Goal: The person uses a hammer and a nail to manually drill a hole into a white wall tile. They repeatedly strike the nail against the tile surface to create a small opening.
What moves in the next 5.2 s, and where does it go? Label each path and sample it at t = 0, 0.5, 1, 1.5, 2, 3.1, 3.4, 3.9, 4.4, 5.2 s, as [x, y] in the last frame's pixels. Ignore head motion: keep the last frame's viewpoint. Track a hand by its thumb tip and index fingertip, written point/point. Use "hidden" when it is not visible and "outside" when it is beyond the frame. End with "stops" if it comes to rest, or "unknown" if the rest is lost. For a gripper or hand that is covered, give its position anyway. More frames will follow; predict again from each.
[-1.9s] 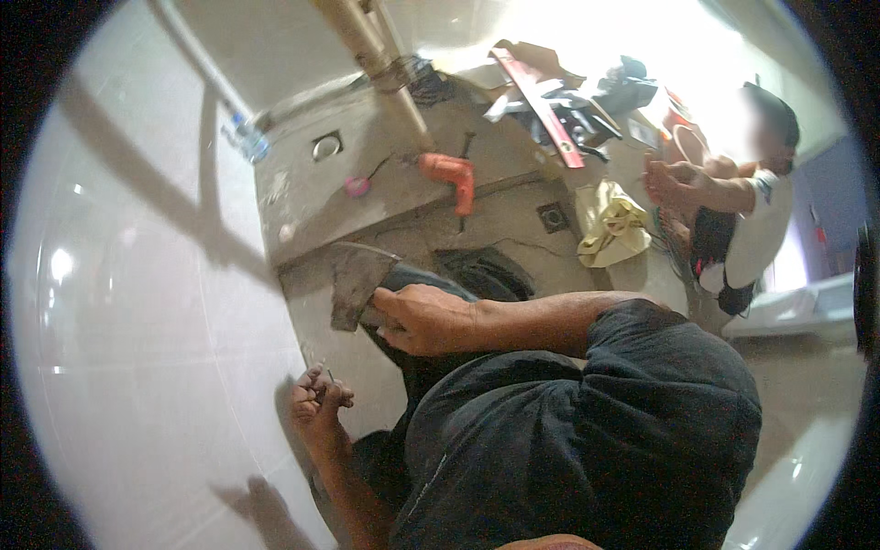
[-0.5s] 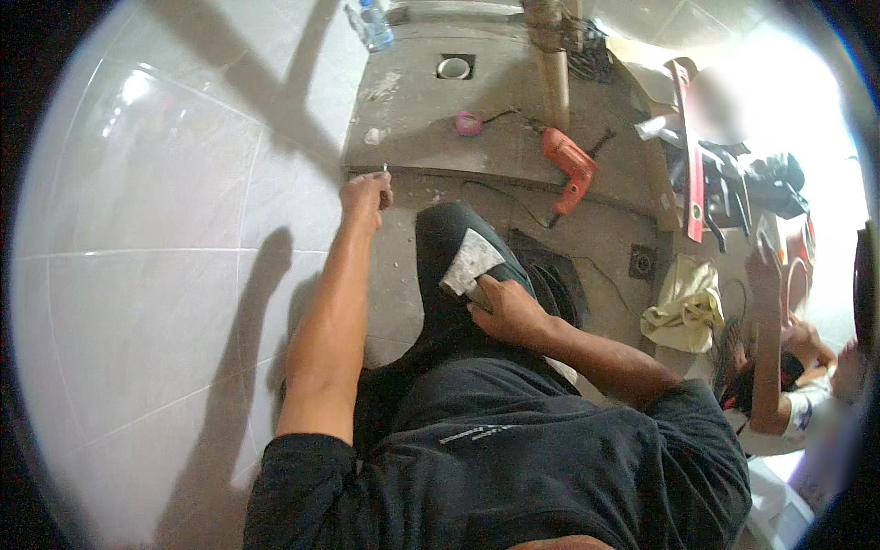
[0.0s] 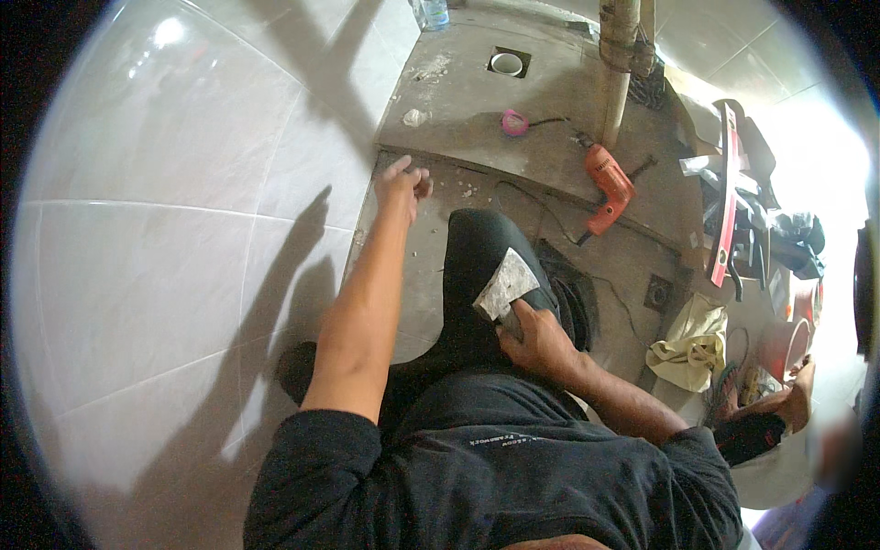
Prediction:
wooden-handled hatchet: [505, 294] [498, 280] [434, 330] outside hidden outside hidden hidden hidden hidden
metal nail: [365, 221] [293, 301] [197, 549] hidden hidden hidden hidden hidden hidden hidden
left hand: [418, 168]/[417, 166] [307, 308]/[314, 294] [206, 543]/[196, 533] unknown
right hand: [503, 336]/[511, 312] [497, 313]/[503, 305] [461, 357]/[434, 332] outside/[250, 548] unknown

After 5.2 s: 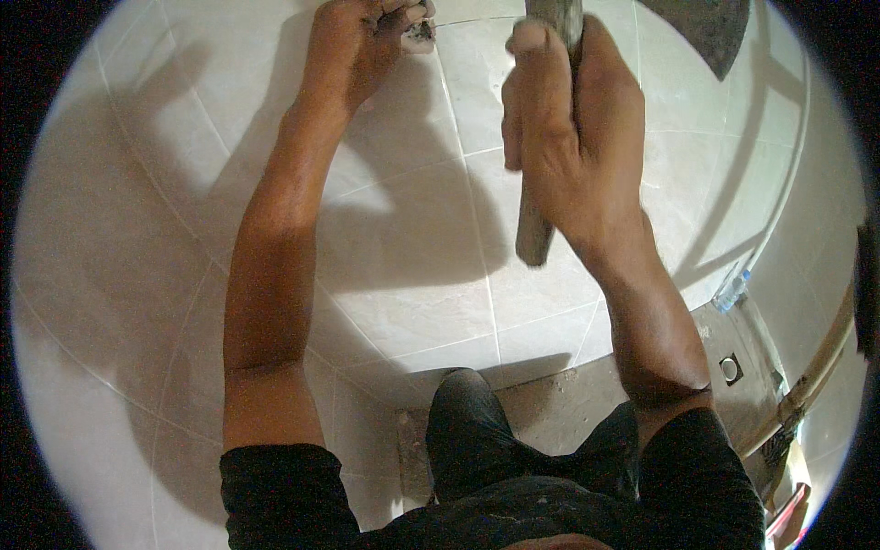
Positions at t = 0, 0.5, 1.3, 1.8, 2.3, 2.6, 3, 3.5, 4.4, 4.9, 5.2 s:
wooden-handled hatchet: [557, 27] [571, 201] [633, 265] [587, 245] [566, 221] [537, 215] [521, 152] [512, 146] [584, 143] [652, 97] [652, 86]
metal nail: [418, 10] [416, 26] [414, 50] [414, 42] [410, 60] [409, 61] [418, 59] [425, 61] [392, 68] [402, 74] [409, 47]
left hand: [406, 5]/[413, 14] [399, 8]/[415, 2] [428, 66]/[419, 79] [418, 45]/[422, 60] [412, 48]/[420, 58] [411, 46]/[421, 57] [412, 39]/[423, 52] [416, 35]/[429, 48] [396, 82]/[402, 80] [399, 76]/[405, 69] outside
right hand: [510, 34]/[516, 60] [501, 28]/[515, 62] [613, 295]/[610, 306] [572, 288]/[572, 288] [551, 261]/[557, 250] [553, 229]/[551, 187] [558, 156]/[555, 103] [524, 126]/[536, 86] [582, 174]/[583, 201] [666, 133]/[637, 186] [670, 131]/[622, 168]

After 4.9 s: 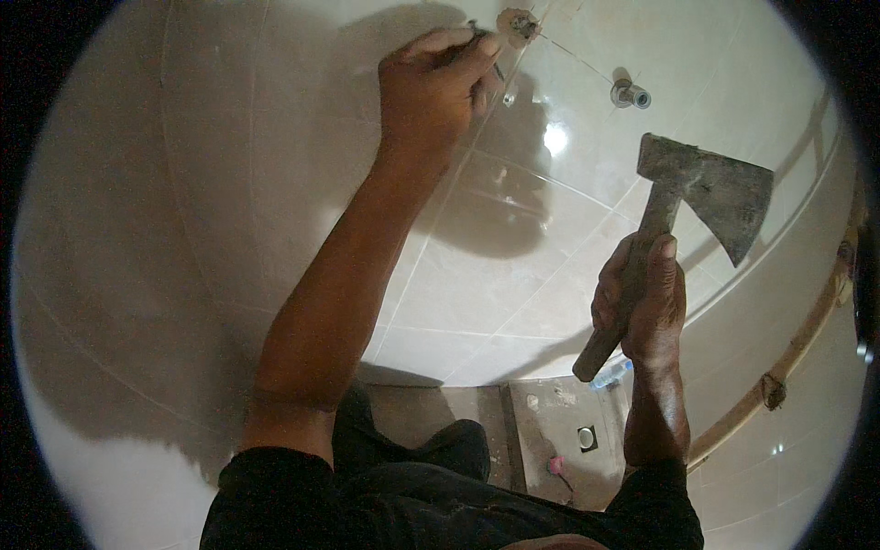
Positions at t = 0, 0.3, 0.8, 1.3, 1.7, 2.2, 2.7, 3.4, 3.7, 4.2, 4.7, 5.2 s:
wooden-handled hatchet: [674, 206] [683, 201] [611, 187] [658, 150] [581, 115] [563, 110] [576, 223] [591, 229] [585, 237] [539, 201] [517, 158] [524, 117]
metal nail: [490, 55] [512, 39] [545, 18] [570, 21] [538, 60] [523, 62] [497, 19] [497, 44] [498, 48] [507, 47] [515, 48] [514, 37]
left hand: [489, 56]/[492, 53] outside [530, 11]/[549, 16] [563, 20]/[568, 21] [519, 58]/[537, 58] [505, 65]/[512, 58] [491, 20]/[489, 20] [497, 51]/[498, 61] [497, 50]/[498, 60] [510, 48]/[509, 59] [518, 42]/[516, 58] [519, 30]/[523, 49]
right hand: [672, 236]/[618, 260] [682, 238]/[618, 241] [600, 208]/[544, 206] [629, 173]/[584, 160] [548, 143]/[535, 151] [534, 137]/[520, 157] [564, 232]/[534, 253] [575, 246]/[554, 258] [567, 251]/[548, 264] [537, 223]/[556, 205] [538, 150]/[560, 129] [539, 146]/[558, 131]

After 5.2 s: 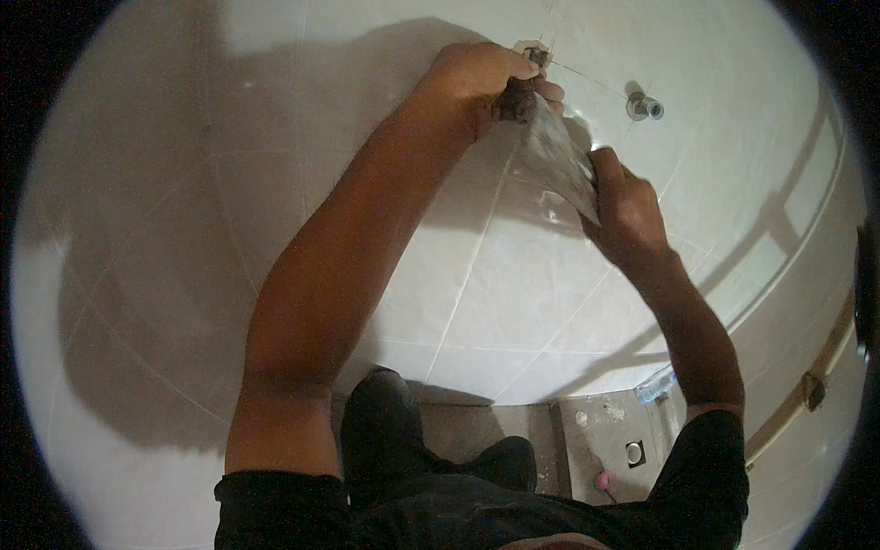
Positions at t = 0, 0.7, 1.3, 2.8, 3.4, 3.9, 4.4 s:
wooden-handled hatchet: [554, 151] [725, 150] [633, 317] [646, 236] [634, 203] [654, 295] [605, 310]
metal nail: [532, 66] [502, 29] [557, 13] [618, 125] [619, 125] [586, 121] [575, 69]
left hand: [536, 58]/[544, 76] [514, 34]/[526, 32] [559, 17]/[566, 17] [597, 104]/[621, 112] [618, 108]/[619, 106] [575, 113]/[590, 116] [567, 61]/[576, 72]
right hand: [572, 182]/[590, 163] [730, 175]/[683, 205] [630, 339]/[577, 349] [611, 236]/[569, 226] [602, 217]/[561, 213] [631, 298]/[586, 289] [584, 325]/[544, 322]

